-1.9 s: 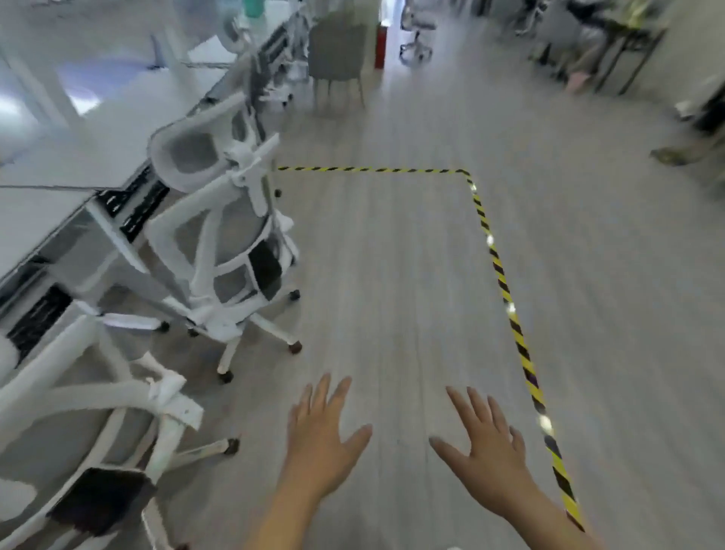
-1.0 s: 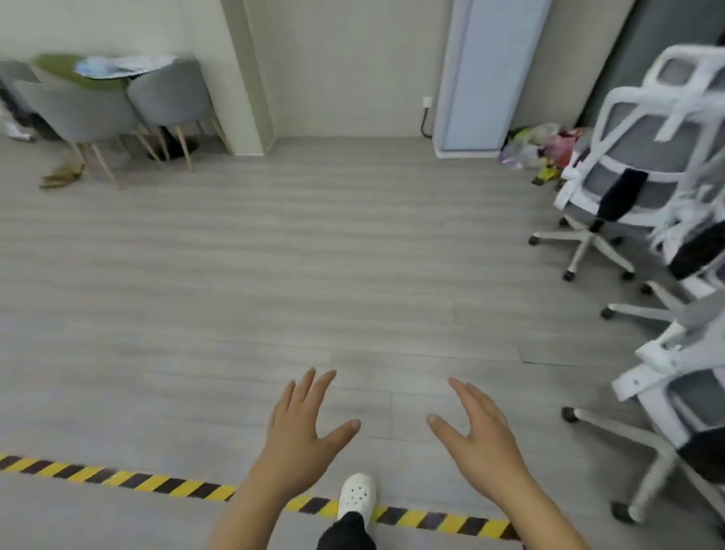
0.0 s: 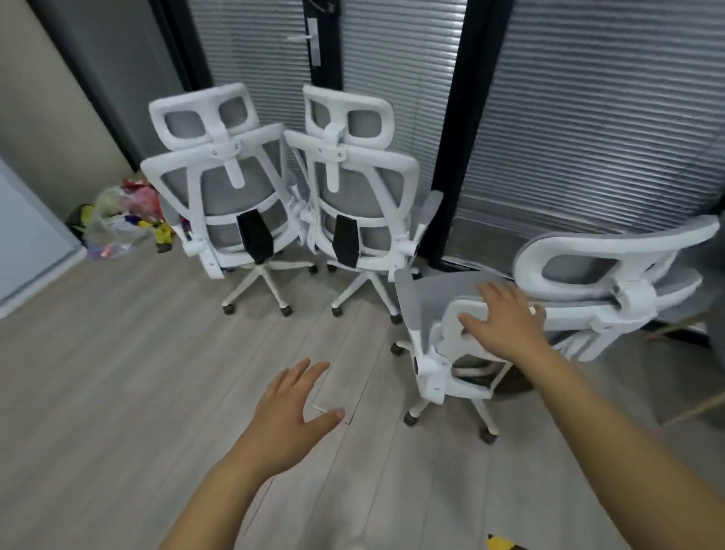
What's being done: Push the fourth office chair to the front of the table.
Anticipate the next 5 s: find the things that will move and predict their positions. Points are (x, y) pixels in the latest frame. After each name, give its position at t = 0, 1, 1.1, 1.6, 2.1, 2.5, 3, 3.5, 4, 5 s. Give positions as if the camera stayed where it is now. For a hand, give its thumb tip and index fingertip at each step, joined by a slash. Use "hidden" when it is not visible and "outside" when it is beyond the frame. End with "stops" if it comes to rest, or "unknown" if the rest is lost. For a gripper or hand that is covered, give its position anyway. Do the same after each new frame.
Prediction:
white mesh office chair: (532, 329) (451, 325) (455, 327) (498, 347) (477, 362) (440, 373) (477, 469) outside outside hidden
left hand: (343, 407)/(327, 357) (365, 347)/(390, 324) (397, 350)/(421, 324) (477, 368)/(507, 343) (434, 360)/(460, 350) (376, 348)/(389, 342) (422, 391)/(448, 396) outside outside unknown
right hand: (462, 313)/(479, 284) (420, 353)/(444, 322) (468, 372)/(504, 347) (619, 362)/(662, 350) (596, 359)/(591, 361) (520, 425)/(546, 430) outside outside unknown

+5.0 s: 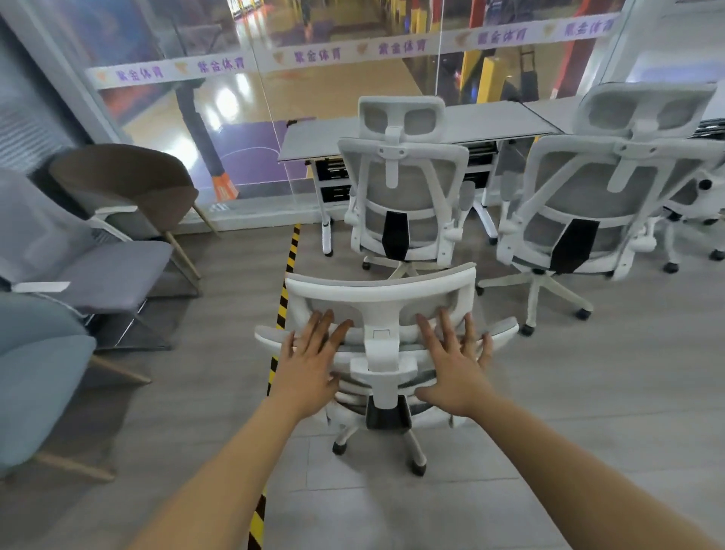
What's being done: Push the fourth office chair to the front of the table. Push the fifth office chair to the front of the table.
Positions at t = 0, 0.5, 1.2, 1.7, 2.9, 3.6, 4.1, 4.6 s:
white mesh office chair: (385, 363) (382, 314) stops
left hand: (341, 372)/(343, 317) (305, 495)/(261, 449) unknown
right hand: (414, 389)/(421, 314) (361, 446)/(350, 408) unknown

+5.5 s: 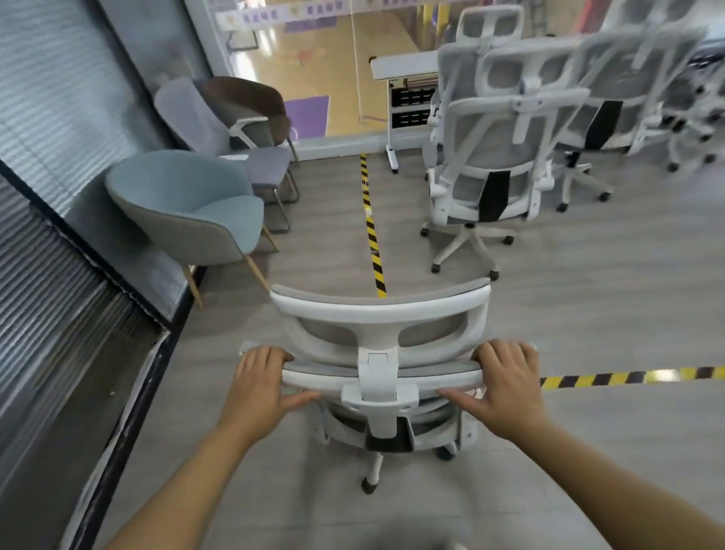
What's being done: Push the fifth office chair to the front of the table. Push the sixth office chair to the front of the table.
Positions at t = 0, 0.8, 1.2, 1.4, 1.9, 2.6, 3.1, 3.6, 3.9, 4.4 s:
white mesh office chair: (383, 386) (573, 208) (673, 167) (723, 149) outside outside outside outside outside hidden
left hand: (320, 388)/(288, 368) (530, 197)/(509, 188) (633, 154)/(611, 146) (678, 139)/(654, 130) outside outside outside outside outside outside
right hand: (443, 383)/(481, 368) (628, 220)/(655, 228) outside outside outside outside outside outside outside outside

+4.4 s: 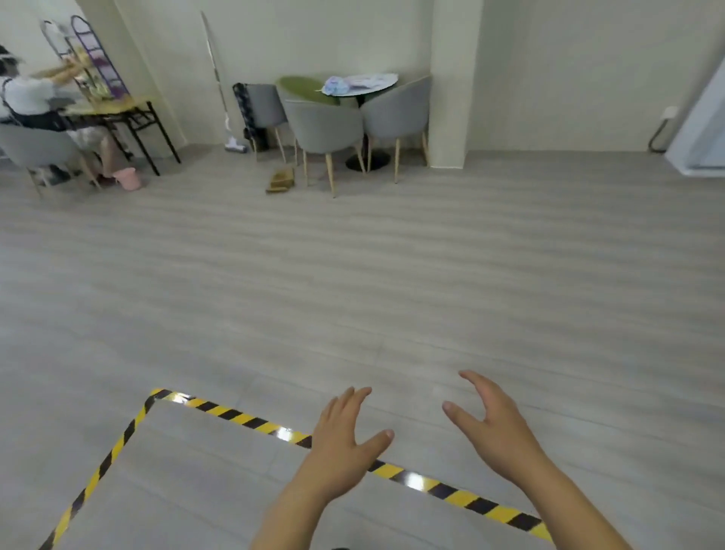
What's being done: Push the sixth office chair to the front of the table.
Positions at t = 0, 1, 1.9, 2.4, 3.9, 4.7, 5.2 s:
left hand: (390, 426)/(370, 380) outside outside outside outside outside outside
right hand: (445, 399)/(458, 368) outside outside outside outside outside outside

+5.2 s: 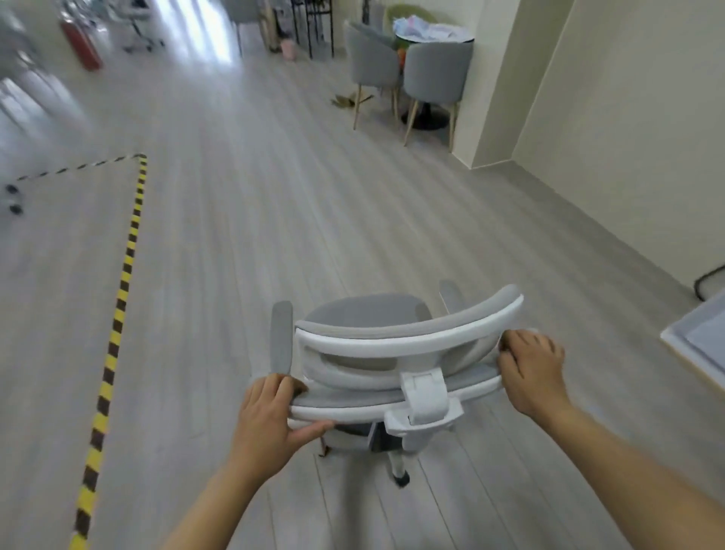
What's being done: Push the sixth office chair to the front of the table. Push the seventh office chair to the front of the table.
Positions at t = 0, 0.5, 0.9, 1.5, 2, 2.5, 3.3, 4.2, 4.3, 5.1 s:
white mesh office chair: (391, 374) (295, 270) (233, 224) (156, 190) (68, 186) outside outside stops
left hand: (330, 418)/(302, 398) (250, 259)/(227, 257) (189, 196)/(166, 203) (111, 148)/(92, 162) (17, 126)/(3, 144) outside outside outside outside outside
right hand: (506, 351)/(508, 360) (349, 201)/(352, 207) (263, 159)/(270, 154) (167, 116)/(171, 114) (56, 95)/(53, 102) outside outside outside outside outside

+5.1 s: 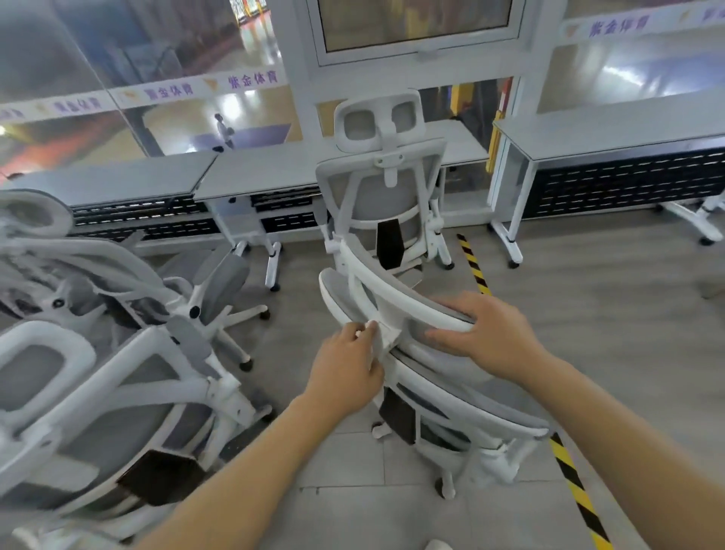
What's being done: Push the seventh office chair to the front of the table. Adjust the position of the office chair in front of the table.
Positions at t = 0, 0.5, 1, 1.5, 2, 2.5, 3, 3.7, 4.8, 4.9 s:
white mesh office chair: (425, 380) (469, 477) outside outside (431, 502) (419, 510) (348, 454) stops
left hand: (377, 357)/(373, 321) outside/(375, 505) outside outside outside/(323, 549) outside outside (671, 304)/(631, 286) (482, 197)/(452, 190) (456, 190)/(428, 181)
right hand: (426, 326)/(427, 302) outside/(552, 511) outside outside outside/(557, 532) outside outside outside (518, 133)/(504, 127) (492, 125)/(479, 115)

